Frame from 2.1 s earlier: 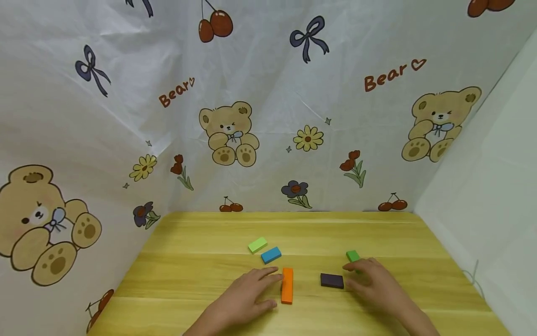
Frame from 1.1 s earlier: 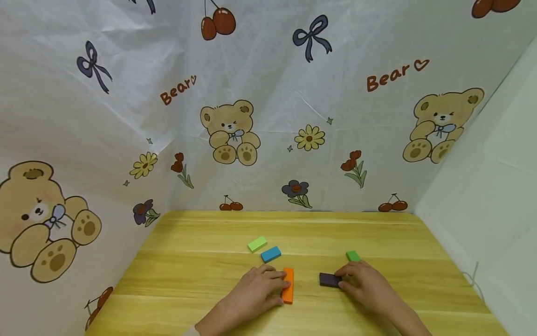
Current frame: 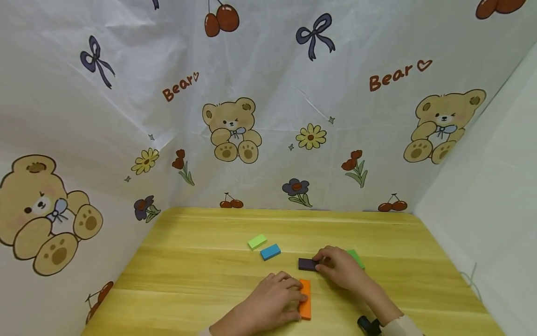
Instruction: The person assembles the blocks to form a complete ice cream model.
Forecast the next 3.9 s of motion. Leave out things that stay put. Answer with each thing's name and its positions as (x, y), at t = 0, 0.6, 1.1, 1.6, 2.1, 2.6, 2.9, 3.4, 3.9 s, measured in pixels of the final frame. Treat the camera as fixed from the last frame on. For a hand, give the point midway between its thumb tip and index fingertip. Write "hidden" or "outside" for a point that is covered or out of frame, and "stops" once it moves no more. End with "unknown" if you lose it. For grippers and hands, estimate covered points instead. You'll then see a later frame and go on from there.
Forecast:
dark purple block: (309, 265) (303, 263) (304, 263) (303, 263) (304, 268) (305, 273) stops
left hand: (309, 313) (312, 316) (302, 266) (301, 263) (303, 267) (303, 273) (303, 276) stops
right hand: (318, 267) (313, 263) (314, 265) (314, 265) (316, 270) (315, 276) (316, 278) (316, 281) (312, 281)

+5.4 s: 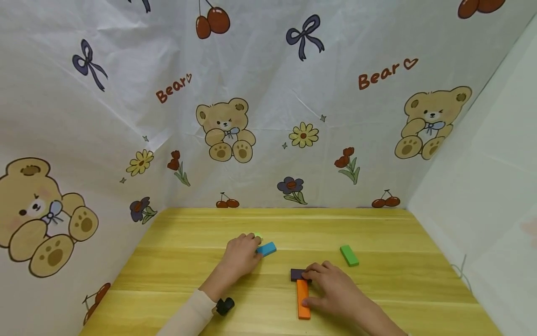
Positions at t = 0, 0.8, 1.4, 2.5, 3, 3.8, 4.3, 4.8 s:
blue block: (266, 249) (269, 248) (276, 246) (294, 244) (294, 246) (299, 253) (300, 258) (299, 261)
left hand: (265, 251) (265, 252) (273, 249) (291, 246) (292, 247) (296, 255) (296, 260) (296, 262)

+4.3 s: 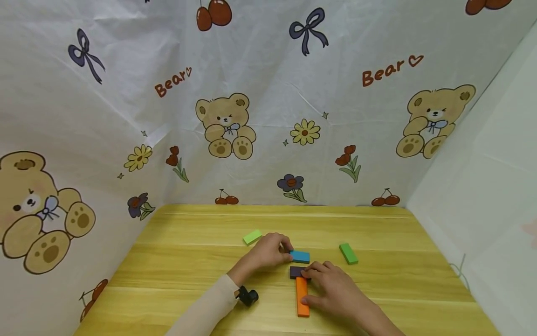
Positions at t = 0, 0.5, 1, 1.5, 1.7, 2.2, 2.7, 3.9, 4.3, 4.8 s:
light lime block: (253, 237) (253, 237) (253, 237) (253, 237) (253, 237) (253, 237) (252, 235) (253, 235) (257, 233) (262, 231)
left hand: (296, 258) (296, 261) (296, 263) (296, 264) (295, 264) (293, 259) (260, 239) (253, 241) (256, 237) (262, 235)

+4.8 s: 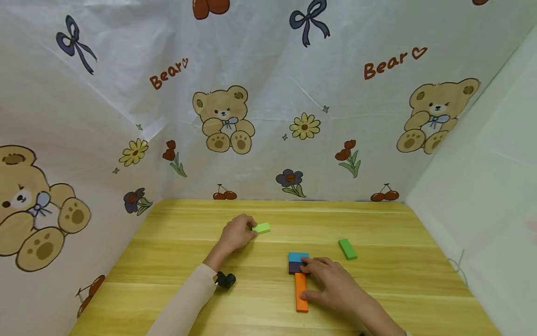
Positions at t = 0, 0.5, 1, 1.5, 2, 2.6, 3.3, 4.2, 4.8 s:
light lime block: (261, 228) (269, 226) (277, 227) (286, 229) (292, 230) (295, 231) (297, 235) (298, 240) (298, 246)
left hand: (260, 230) (268, 229) (277, 229) (285, 230) (291, 232) (295, 232) (297, 235) (298, 241) (297, 247)

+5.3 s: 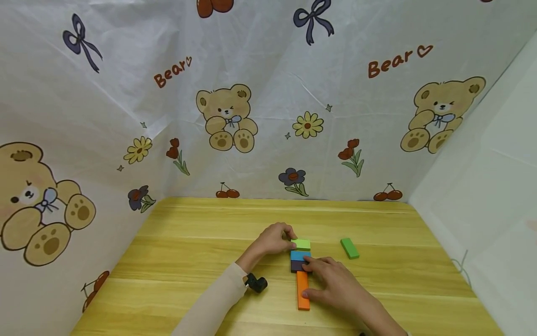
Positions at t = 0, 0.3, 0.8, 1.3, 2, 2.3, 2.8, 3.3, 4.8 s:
green block: (350, 248) (350, 248) (350, 248) (350, 248) (350, 248) (350, 248) (350, 248) (349, 247) (335, 238)
left hand: (300, 245) (300, 246) (299, 248) (301, 248) (307, 271) stops
right hand: (304, 280) (304, 280) (304, 280) (304, 280) (304, 277) (303, 276) (333, 254) (351, 251) (341, 243)

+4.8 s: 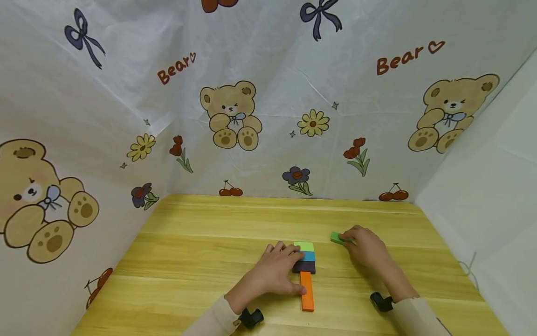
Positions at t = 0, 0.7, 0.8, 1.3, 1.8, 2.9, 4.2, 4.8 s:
green block: (340, 239) (324, 230) (321, 230) (311, 226) (304, 224) (301, 228) (302, 238) (303, 237)
right hand: (346, 243) (330, 233) (328, 232) (317, 228) (309, 226) (306, 230) (309, 240) (307, 243)

